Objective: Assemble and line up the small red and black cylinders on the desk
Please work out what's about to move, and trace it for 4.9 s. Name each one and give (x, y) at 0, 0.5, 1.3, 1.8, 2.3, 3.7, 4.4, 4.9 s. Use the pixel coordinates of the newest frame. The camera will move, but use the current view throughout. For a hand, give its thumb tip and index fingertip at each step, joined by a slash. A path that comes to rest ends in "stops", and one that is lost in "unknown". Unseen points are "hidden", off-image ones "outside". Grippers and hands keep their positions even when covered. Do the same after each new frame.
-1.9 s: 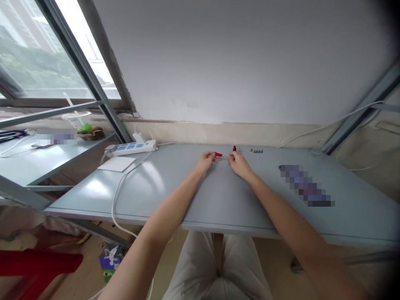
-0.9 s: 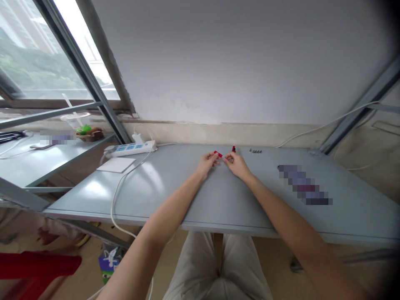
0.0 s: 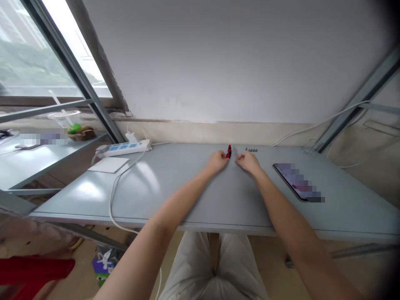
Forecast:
small red cylinder: (228, 155) (229, 157) (223, 158) (223, 158) (223, 158) (219, 156) (203, 151) (203, 150)
left hand: (229, 160)/(226, 161) (230, 162)/(229, 162) (219, 159)/(220, 160) (219, 159)/(218, 159) (219, 159)/(218, 159) (224, 157)/(223, 160) (205, 156)/(203, 156) (208, 151)/(204, 143)
right hand: (237, 162)/(238, 162) (234, 162)/(236, 162) (235, 161)/(236, 161) (236, 162)/(236, 160) (236, 163)/(236, 160) (224, 161)/(224, 160) (236, 156)/(235, 157) (236, 160)/(239, 159)

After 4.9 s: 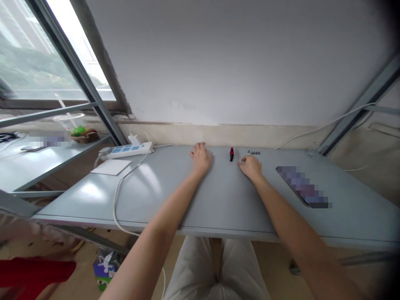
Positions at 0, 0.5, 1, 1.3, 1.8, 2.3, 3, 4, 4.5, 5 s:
small black cylinder: (231, 158) (231, 158) (223, 157) (224, 158) (225, 158) (225, 158) (227, 160) (211, 152) stops
left hand: (210, 153)/(206, 145) (230, 163)/(233, 156) (220, 158)/(218, 158) (220, 159)/(218, 160) (222, 159)/(219, 160) (222, 159)/(220, 160) (225, 158)/(223, 159) (208, 157)/(206, 156) (208, 156)/(206, 157) (213, 163)/(213, 164)
right hand: (239, 162)/(242, 162) (237, 161)/(240, 161) (237, 161)/(238, 160) (236, 162)/(236, 161) (237, 162)/(236, 161) (237, 162)/(236, 160) (230, 163)/(229, 161) (211, 157)/(211, 158) (208, 156)/(210, 156) (229, 162)/(228, 161)

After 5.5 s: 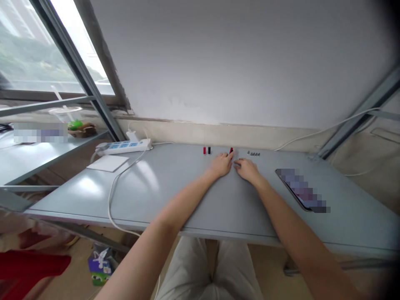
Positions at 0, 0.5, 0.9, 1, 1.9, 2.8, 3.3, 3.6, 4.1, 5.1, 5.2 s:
small red cylinder: (229, 157) (227, 159) (223, 157) (221, 159) (222, 159) (224, 159) (224, 158) (218, 153) (215, 151) stops
left hand: (231, 163)/(234, 152) (225, 161)/(225, 158) (218, 159)/(219, 159) (216, 160)/(218, 159) (217, 160)/(218, 159) (220, 158)/(220, 157) (218, 155)/(217, 153) (203, 152)/(205, 152) (204, 152)/(206, 153) (227, 162)/(231, 150) (229, 161)/(232, 149)
right hand: (236, 166)/(234, 163) (233, 165)/(233, 160) (233, 164)/(232, 161) (233, 164)/(231, 162) (235, 154)/(236, 158) (228, 161)/(227, 161) (226, 164)/(225, 163) (217, 158)/(217, 158) (215, 156)/(214, 156) (236, 163)/(235, 160) (235, 163)/(234, 160)

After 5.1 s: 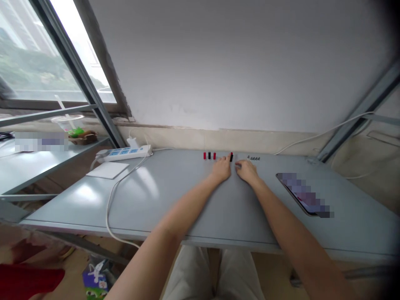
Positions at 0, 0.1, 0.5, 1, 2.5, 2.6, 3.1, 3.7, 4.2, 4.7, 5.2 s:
small black cylinder: (231, 158) (231, 159) (228, 160) (224, 161) (223, 162) (225, 164) (225, 164) (223, 165) (221, 157) stops
left hand: (228, 167)/(231, 155) (229, 166)/(232, 154) (228, 162)/(231, 161) (221, 164)/(223, 163) (220, 164)/(218, 164) (222, 165)/(220, 165) (221, 165)/(219, 164) (221, 163)/(219, 162) (211, 160)/(212, 161) (218, 170)/(220, 172) (219, 171)/(220, 173)
right hand: (236, 167)/(235, 164) (236, 168)/(234, 164) (235, 168)/(232, 164) (233, 167)/(232, 163) (233, 158)/(233, 161) (230, 159)/(230, 162) (228, 162)/(228, 165) (225, 168)/(224, 167) (220, 162)/(220, 161) (224, 162)/(224, 163) (230, 160)/(235, 159)

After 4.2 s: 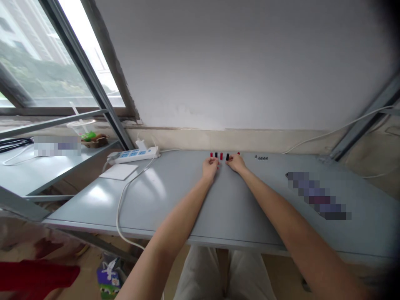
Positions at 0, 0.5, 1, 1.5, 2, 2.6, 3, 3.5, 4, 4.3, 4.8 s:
small red cylinder: (239, 153) (239, 153) (239, 153) (239, 158) (231, 167) (229, 165) (229, 163) (232, 164) (237, 160) (234, 159) (235, 158)
left hand: (218, 160)/(219, 161) (225, 170)/(227, 172) (226, 171)/(227, 173) (227, 171)/(228, 174) (227, 167)/(230, 165) (225, 165)/(226, 163) (225, 163)/(226, 162) (228, 167)/(229, 165) (227, 167)/(228, 168) (228, 169)/(229, 171) (229, 172)/(231, 175)
right hand: (226, 162)/(226, 161) (230, 162)/(231, 163) (237, 160)/(242, 159) (237, 162)/(238, 162) (232, 168)/(232, 169) (236, 167)/(235, 166) (239, 165)/(237, 166) (234, 166)/(232, 162) (236, 165)/(236, 164) (233, 164)/(233, 163) (237, 167)/(238, 165)

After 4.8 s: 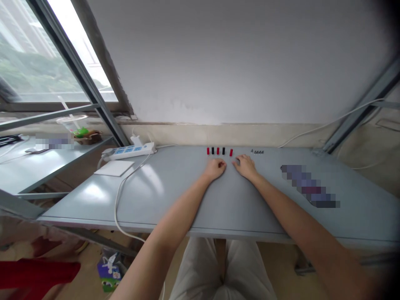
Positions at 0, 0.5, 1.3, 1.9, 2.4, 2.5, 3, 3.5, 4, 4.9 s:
small red cylinder: (231, 152) (231, 152) (231, 152) (231, 153) (228, 161) (228, 161) (226, 161) (229, 162) (236, 149) (233, 149)
left hand: (225, 166)/(227, 168) (225, 166)/(227, 169) (225, 167)/(227, 169) (225, 167)/(227, 169) (225, 161)/(227, 159) (225, 160)/(225, 159) (225, 161)/(226, 160) (227, 163)/(228, 159) (225, 164)/(228, 165) (226, 164)/(228, 166)
right hand: (233, 162)/(235, 159) (234, 163)/(234, 160) (234, 161)/(236, 159) (229, 158)/(230, 157) (229, 164)/(229, 164) (230, 164)/(230, 164) (230, 162)/(227, 162) (228, 165)/(227, 166) (235, 153)/(236, 153) (236, 153)/(234, 153)

